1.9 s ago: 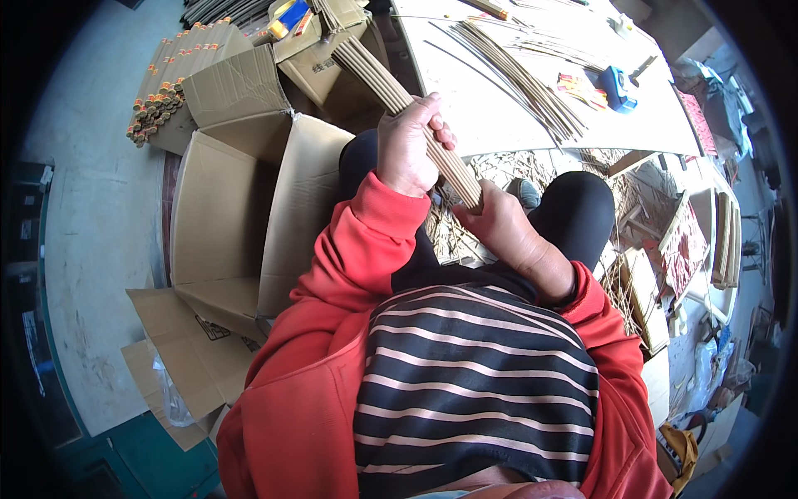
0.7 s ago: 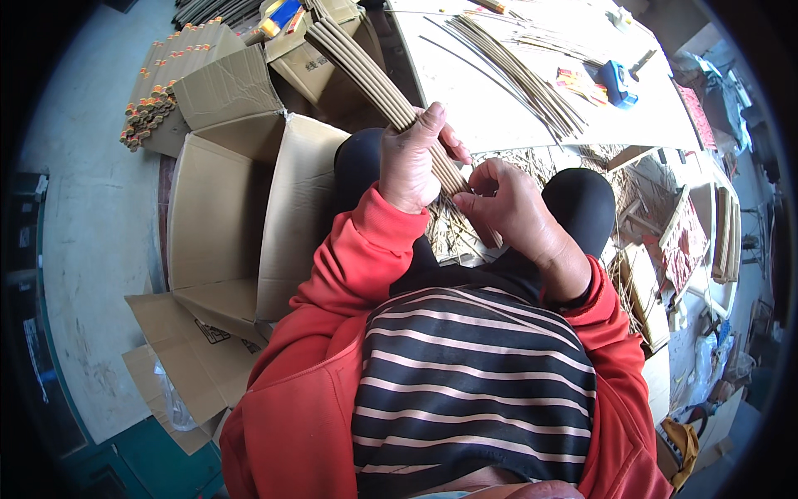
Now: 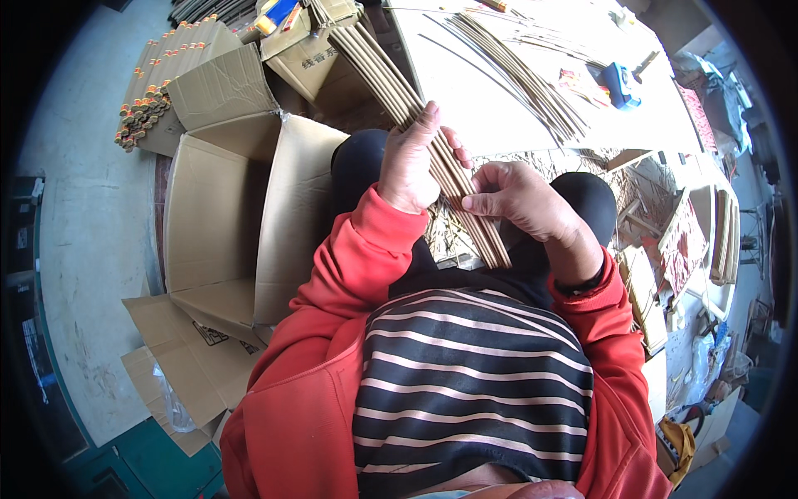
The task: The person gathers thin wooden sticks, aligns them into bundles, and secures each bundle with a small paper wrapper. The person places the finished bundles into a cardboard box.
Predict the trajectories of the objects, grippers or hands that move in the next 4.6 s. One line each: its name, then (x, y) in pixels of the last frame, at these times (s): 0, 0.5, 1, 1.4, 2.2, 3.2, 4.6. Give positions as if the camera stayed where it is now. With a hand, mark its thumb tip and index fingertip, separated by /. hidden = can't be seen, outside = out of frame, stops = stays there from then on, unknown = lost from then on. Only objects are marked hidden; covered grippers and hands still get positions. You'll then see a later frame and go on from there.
bundle of thin wooden sticks: (426, 140) (396, 131) (395, 117) (387, 62) (455, 40) (415, 68) (470, 33)
few loose wooden sticks: (446, 147) (494, 100) (496, 87) hidden hidden hidden hidden
left hand: (430, 103)/(449, 128) (401, 96)/(401, 115) (408, 95)/(405, 115) (420, 56)/(409, 66) (489, 49)/(477, 54) outside outside
right hand: (462, 203)/(471, 204) (514, 144)/(519, 148) (509, 108)/(518, 103) (503, 87)/(511, 90) (521, 93)/(526, 96) (473, 163)/(483, 158) (462, 105)/(468, 97)

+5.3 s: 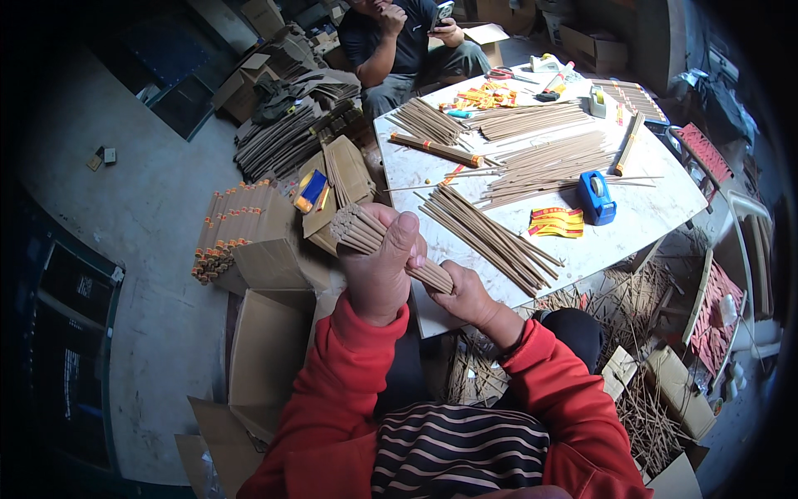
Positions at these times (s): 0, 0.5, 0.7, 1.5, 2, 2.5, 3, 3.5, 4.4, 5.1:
bundle of thin wooden sticks: (399, 256) (400, 240) (402, 250) (409, 242) (408, 243) (408, 248) (373, 240) (403, 271) (429, 254) (411, 252)
left hand: (409, 217)/(395, 227) (411, 201)/(399, 214) (423, 218)/(408, 231) (428, 209)/(411, 222) (433, 223)/(417, 235) (430, 227)/(415, 239) (368, 201)/(364, 219) (381, 207)/(379, 222) (451, 237)/(438, 250) (436, 255)/(425, 266)
right hand: (430, 288)/(438, 278) (431, 285)/(442, 275) (430, 287)/(441, 277) (424, 280)/(435, 271) (429, 281)/(439, 274) (430, 286)/(438, 279) (415, 310)/(425, 304) (428, 329)/(436, 333) (433, 289)/(441, 277) (432, 314)/(439, 301)

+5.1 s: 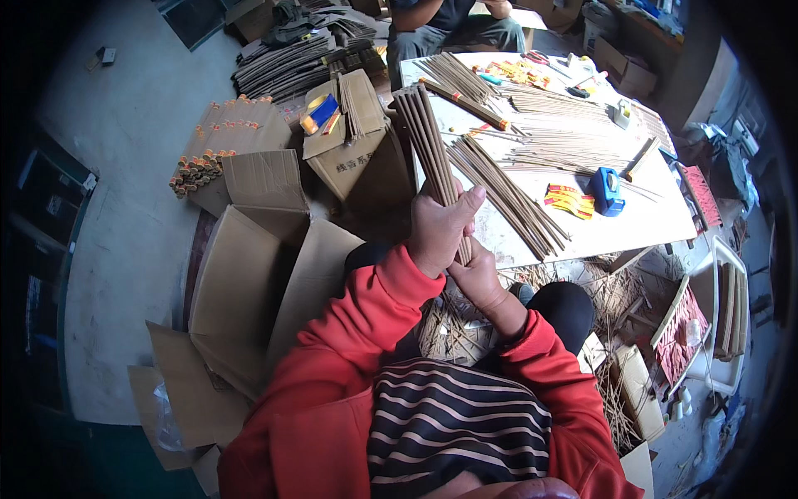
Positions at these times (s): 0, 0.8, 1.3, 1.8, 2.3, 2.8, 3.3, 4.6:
bundle of thin wooden sticks: (443, 187) (477, 274) (467, 237) (465, 208) (465, 209) (466, 213) (467, 213) (474, 222)
left hand: (481, 192)/(464, 201) (486, 305)/(486, 290) (486, 264)/(476, 262) (484, 228)/(472, 231) (482, 231)/(472, 232) (483, 236)/(472, 237) (484, 234)/(472, 236) (492, 242)/(485, 239)
right hand: (442, 256)/(449, 245) (498, 203)/(503, 229) (557, 166)/(537, 164) (566, 200)/(571, 195) (561, 178)/(561, 176) (561, 262)/(520, 247) (558, 166)/(563, 181) (512, 216)/(512, 225)

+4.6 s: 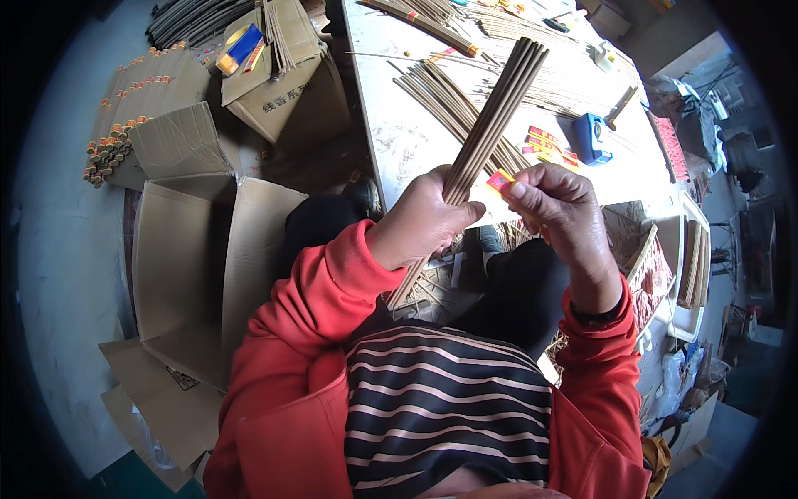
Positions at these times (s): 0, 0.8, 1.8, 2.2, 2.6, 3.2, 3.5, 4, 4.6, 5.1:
bundle of thin wooden sticks: (460, 181) (463, 252) (480, 277) (483, 271) (476, 239) (486, 260) (495, 284) (510, 307) (524, 308) (510, 273)
red and yellow paper wrapper: (503, 183) (459, 247) (474, 279) (469, 285) (464, 262) (479, 269) (491, 289) (502, 317) (514, 316) (499, 273)
left hand: (485, 209)/(475, 203) (479, 284)/(481, 266) (454, 263)/(475, 297) (454, 267)/(480, 290) (449, 255)/(464, 271) (469, 274)/(487, 247) (478, 290)/(499, 255) (490, 317)/(470, 223) (500, 309)/(504, 328) (492, 284)/(498, 266)
right hand: (519, 184)/(514, 192) (468, 261)/(482, 252) (479, 292)/(481, 266) (476, 298)/(482, 252) (463, 281)/(494, 255) (483, 287)/(467, 275) (497, 307)/(477, 286) (508, 340)/(495, 294) (513, 338)/(514, 289) (510, 284)/(508, 266)

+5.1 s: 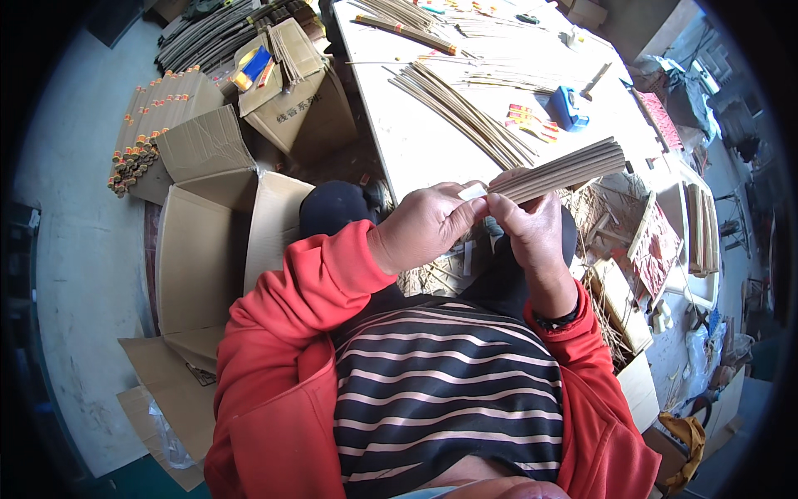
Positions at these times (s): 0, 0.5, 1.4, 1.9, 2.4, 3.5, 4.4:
bundle of thin wooden sticks: (493, 196) (493, 198) (482, 195) (470, 187) (471, 185) (479, 173) (459, 132)
red and yellow paper wrapper: (483, 197) (483, 204) (469, 214) (467, 198) (465, 193) (467, 181) (451, 145)
left hand: (479, 207)/(483, 197) (479, 218)/(489, 176) (455, 217)/(478, 173) (451, 207)/(467, 166) (457, 214)/(468, 163) (474, 189)/(478, 193) (455, 145)/(461, 149)
right hand: (491, 198)/(489, 191) (491, 195)/(488, 187) (480, 192)/(477, 203) (468, 196)/(469, 191) (472, 197)/(473, 177) (484, 180)/(476, 168) (578, 115)/(584, 119)

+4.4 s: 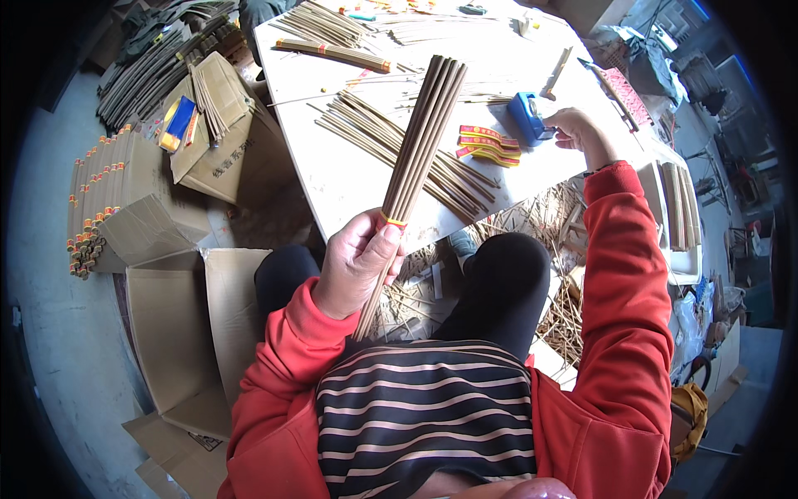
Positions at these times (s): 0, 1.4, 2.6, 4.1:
bundle of thin wooden sticks: (398, 206) hidden (347, 245) (372, 283)
red and yellow paper wrapper: (390, 225) hidden (350, 264) (371, 284)
right hand: (541, 120)/(548, 122) (550, 126)/(549, 128) (515, 238)/(503, 235) (380, 323)/(388, 303)

